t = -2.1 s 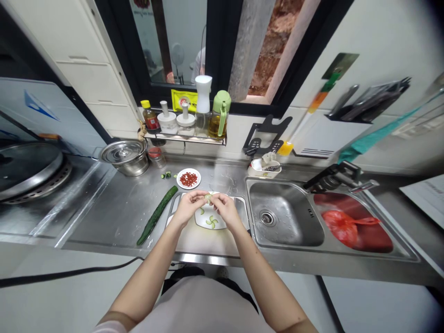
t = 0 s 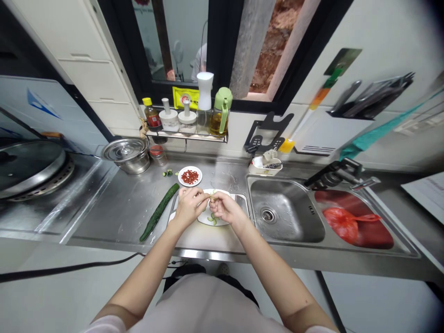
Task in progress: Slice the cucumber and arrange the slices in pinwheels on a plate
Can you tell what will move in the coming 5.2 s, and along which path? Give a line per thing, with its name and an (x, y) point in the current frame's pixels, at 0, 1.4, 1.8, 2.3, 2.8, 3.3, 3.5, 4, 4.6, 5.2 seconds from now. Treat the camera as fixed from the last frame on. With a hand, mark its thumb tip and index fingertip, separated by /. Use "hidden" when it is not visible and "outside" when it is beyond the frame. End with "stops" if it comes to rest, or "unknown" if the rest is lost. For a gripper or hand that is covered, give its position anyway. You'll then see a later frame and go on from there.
thin cucumber slice: (211, 197) (205, 202) (204, 203) (204, 206) (203, 204) stops
left hand: (207, 199)/(210, 197) (205, 199)/(205, 195) (201, 203)/(200, 201) (199, 205)/(200, 204) (199, 205)/(200, 204) (197, 204)/(196, 201) (200, 205)/(199, 203) stops
right hand: (212, 197)/(213, 200) (208, 200)/(208, 203) (205, 201)/(207, 203) (208, 202)/(206, 203) (207, 202)/(206, 202) (205, 204)/(203, 203) (204, 205)/(202, 205) (205, 204)/(203, 202) (205, 206)/(206, 207) (205, 204)/(206, 207)

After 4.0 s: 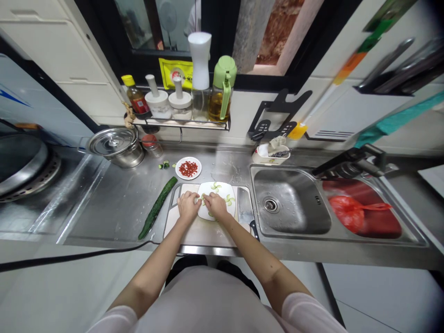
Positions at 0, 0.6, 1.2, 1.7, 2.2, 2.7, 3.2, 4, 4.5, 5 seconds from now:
left hand: (200, 199)/(199, 197) (201, 197)/(199, 197) (201, 197)/(199, 196) (201, 197)/(200, 195) (202, 197)/(200, 195) (201, 197)/(199, 195) (192, 193)/(191, 191) (191, 198)/(192, 195) (188, 216)/(187, 210) (193, 218)/(189, 209)
right hand: (205, 199)/(203, 197) (206, 201)/(207, 202) (205, 199)/(207, 201) (205, 203)/(204, 201) (208, 200)/(207, 199) (206, 197)/(204, 198) (231, 193)/(227, 192) (231, 206)/(229, 199) (244, 219)/(241, 214) (219, 181)/(217, 177)

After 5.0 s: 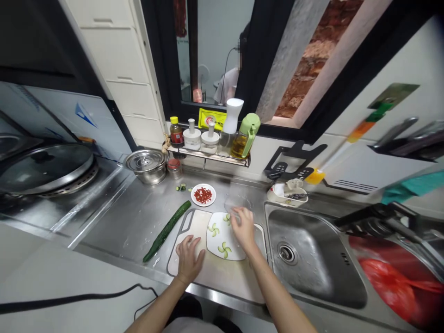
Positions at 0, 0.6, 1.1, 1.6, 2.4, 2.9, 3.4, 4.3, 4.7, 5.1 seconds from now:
small red chili piece: hidden hidden hidden hidden (212, 196) (214, 195) (214, 194) (228, 211) (228, 218) (227, 219)
left hand: (201, 249)/(198, 238) (202, 248)/(200, 237) (200, 248)/(199, 238) (200, 248)/(200, 239) (200, 247)/(201, 240) (198, 222)/(200, 219) (198, 215)/(199, 214) (225, 211)/(225, 212) (222, 216)/(221, 216) (225, 217)/(225, 218)
right hand: (233, 213)/(230, 210) (214, 190)/(212, 192) (212, 189)/(211, 192) (212, 192)/(210, 192) (213, 195)/(211, 197) (215, 196)/(213, 197) (215, 192)/(213, 193) (229, 211)/(228, 212) (229, 217)/(229, 219) (229, 218)/(228, 220)

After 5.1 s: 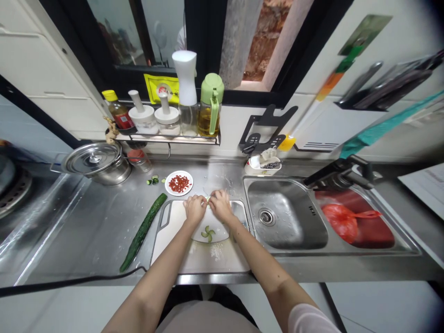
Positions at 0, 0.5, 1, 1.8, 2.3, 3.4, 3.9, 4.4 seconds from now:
small red chili piece: hidden hidden hidden hidden hidden (191, 182) (192, 185) (213, 197)
left hand: (206, 201)/(205, 202) (207, 200)/(207, 202) (207, 201)/(207, 202) (202, 199)/(203, 198) (185, 222)/(186, 219) (172, 235)/(174, 231) (178, 233)/(179, 229) (198, 224)/(198, 220)
right hand: (210, 201)/(209, 203) (210, 202)/(209, 203) (211, 201)/(211, 202) (213, 200)/(212, 201) (214, 198)/(213, 199) (192, 181)/(191, 182) (194, 182)/(194, 183) (216, 196)/(215, 196)

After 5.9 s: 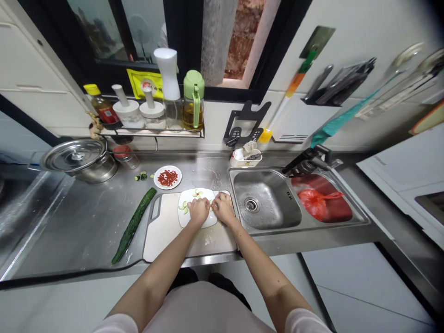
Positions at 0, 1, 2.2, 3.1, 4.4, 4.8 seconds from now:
left hand: (209, 204)/(209, 205) (208, 203)/(208, 204) (176, 217)/(176, 214) (167, 223)/(168, 220) (164, 222)/(165, 220) (166, 204)/(168, 202)
right hand: (213, 204)/(212, 205) (215, 202)/(214, 202) (230, 201)/(229, 203) (172, 179)/(169, 180) unknown

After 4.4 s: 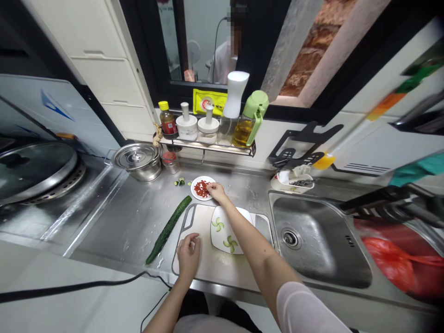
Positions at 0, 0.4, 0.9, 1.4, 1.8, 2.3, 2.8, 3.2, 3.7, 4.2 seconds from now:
small red chili piece: hidden (212, 195) (224, 217) (232, 230) (232, 234) (231, 244) (230, 245) stops
left hand: (198, 238)/(198, 235) (204, 220)/(205, 219) (223, 219)/(222, 220) (227, 228)/(226, 230) (229, 233)/(229, 235) (226, 238)/(226, 236) stops

